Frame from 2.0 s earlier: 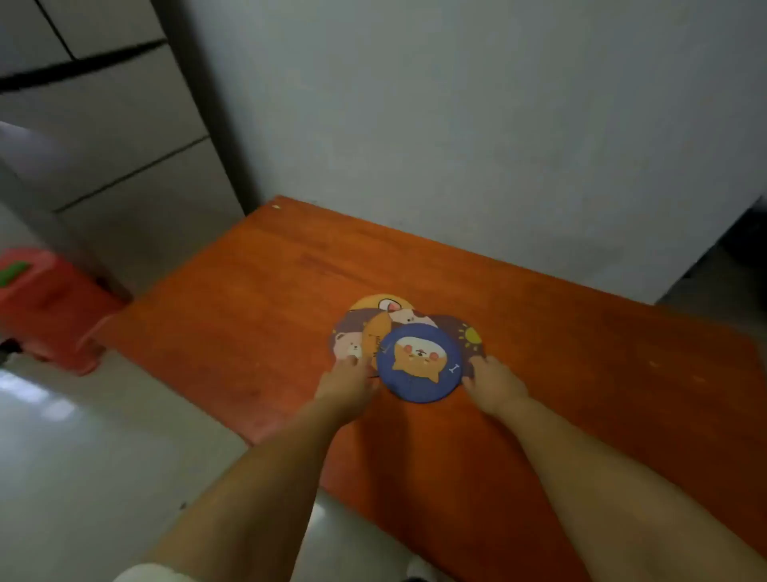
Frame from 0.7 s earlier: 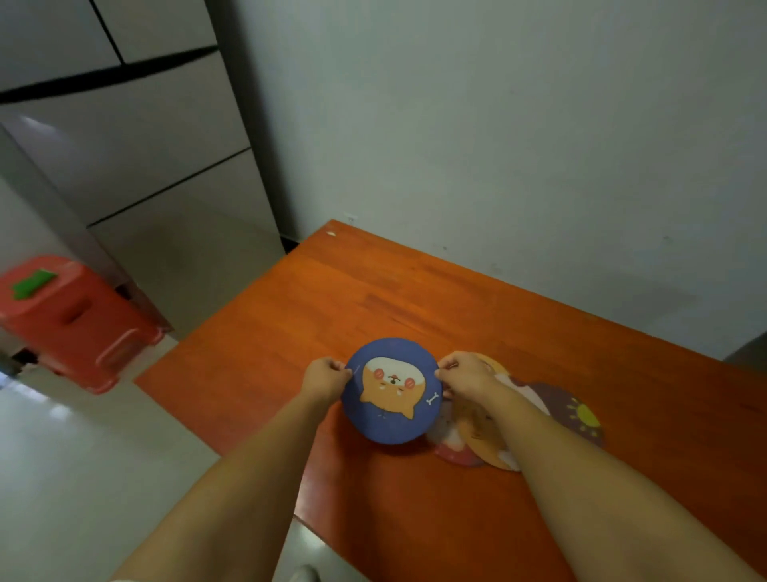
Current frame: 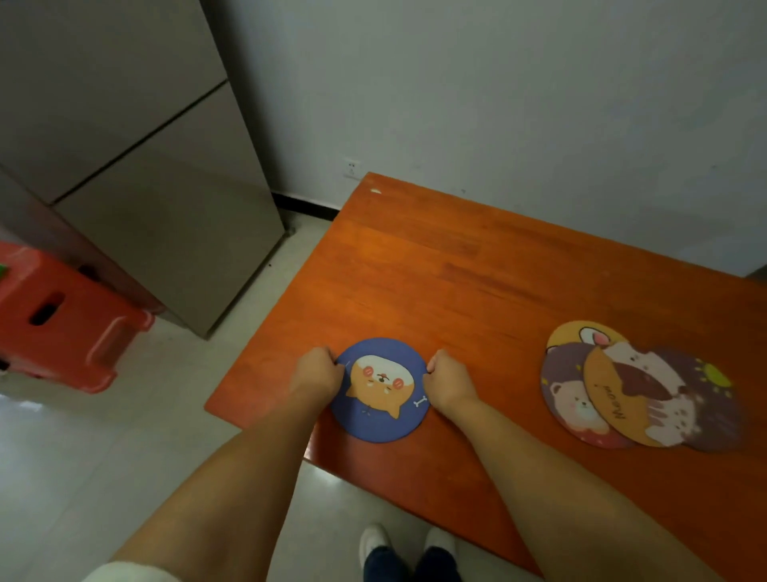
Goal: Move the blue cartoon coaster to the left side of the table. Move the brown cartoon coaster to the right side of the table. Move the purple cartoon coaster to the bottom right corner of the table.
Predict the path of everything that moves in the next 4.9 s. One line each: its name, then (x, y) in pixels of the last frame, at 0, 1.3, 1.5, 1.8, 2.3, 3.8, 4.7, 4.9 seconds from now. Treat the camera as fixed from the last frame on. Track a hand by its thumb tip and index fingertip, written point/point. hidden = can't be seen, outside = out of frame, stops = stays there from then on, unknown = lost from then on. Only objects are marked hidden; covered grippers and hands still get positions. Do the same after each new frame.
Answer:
brown and orange cat coaster: (639, 395) (637, 395) (648, 397) (727, 457) outside outside stops
purple coaster with pink bear: (584, 396) (584, 396) (584, 396) (584, 396) (584, 396) (623, 392) outside outside
left hand: (338, 365)/(334, 374) (582, 368)/(589, 369) (576, 380)/(594, 381) (655, 419)/(670, 421) outside (565, 363)/(579, 368) outside outside
right hand: (432, 373)/(433, 371) (675, 393)/(708, 407) (683, 396)/(701, 410) outside outside (668, 396)/(679, 403) outside outside

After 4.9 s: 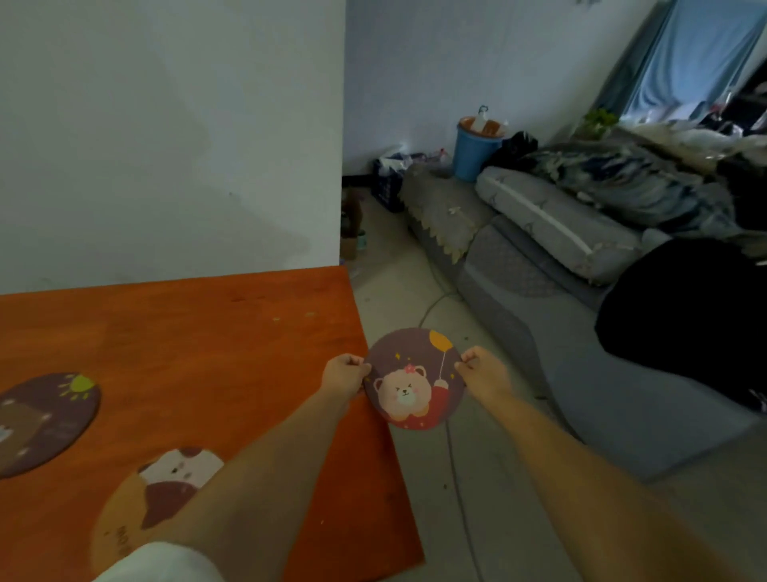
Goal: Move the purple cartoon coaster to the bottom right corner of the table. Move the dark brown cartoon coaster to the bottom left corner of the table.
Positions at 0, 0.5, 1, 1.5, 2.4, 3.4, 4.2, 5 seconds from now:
purple coaster with pink bear: (415, 379) (431, 304) (377, 315) (319, 371) (318, 379) stops
dark brown bear and sun coaster: (32, 424) (32, 424) (32, 424) (32, 424) (32, 424) (32, 424) (46, 417) (131, 365)
left hand: (367, 368)/(364, 373) (392, 304)/(396, 303) (346, 340)/(356, 338) (295, 417)/(304, 410) (234, 290)/(226, 299) (127, 277)/(134, 287) (94, 423)/(106, 435) (172, 361)/(172, 355)
right hand: (457, 366)/(461, 366) (461, 290)/(463, 290) (381, 287)/(384, 286) (310, 339)/(315, 334) (265, 251)/(264, 255) (138, 223)/(136, 230) outside (76, 375)/(69, 383)

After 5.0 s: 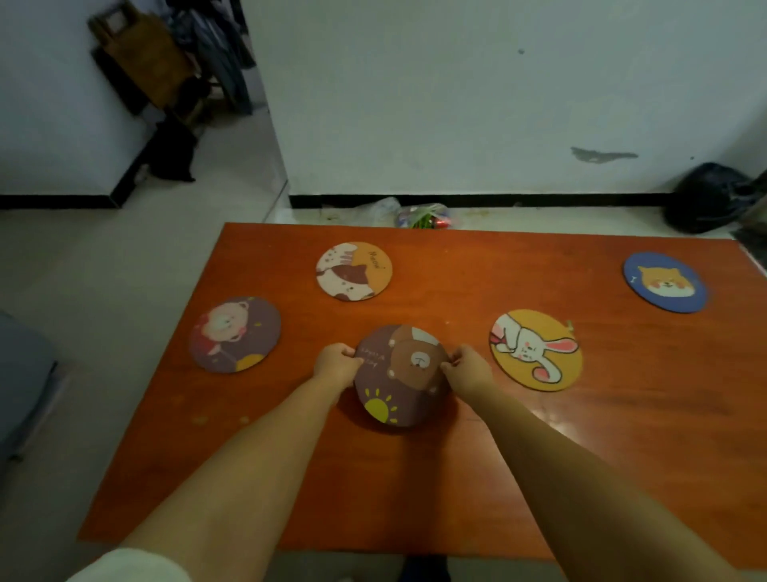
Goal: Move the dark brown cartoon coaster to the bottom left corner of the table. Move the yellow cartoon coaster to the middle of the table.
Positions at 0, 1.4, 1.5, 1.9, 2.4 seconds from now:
dark brown bear and sun coaster: (401, 376) (314, 444) stops
yellow rabbit coaster: (536, 349) (536, 349) (531, 352) (539, 354) (665, 403)
left hand: (358, 358)/(358, 362) (479, 335)/(470, 333) (488, 329)/(482, 332) (492, 337)/(502, 339) (611, 374)/(621, 376)
right hand: (442, 364)/(448, 364) (583, 349)/(586, 354) (588, 346)/(586, 355) (575, 348)/(594, 346) (699, 386)/(709, 392)

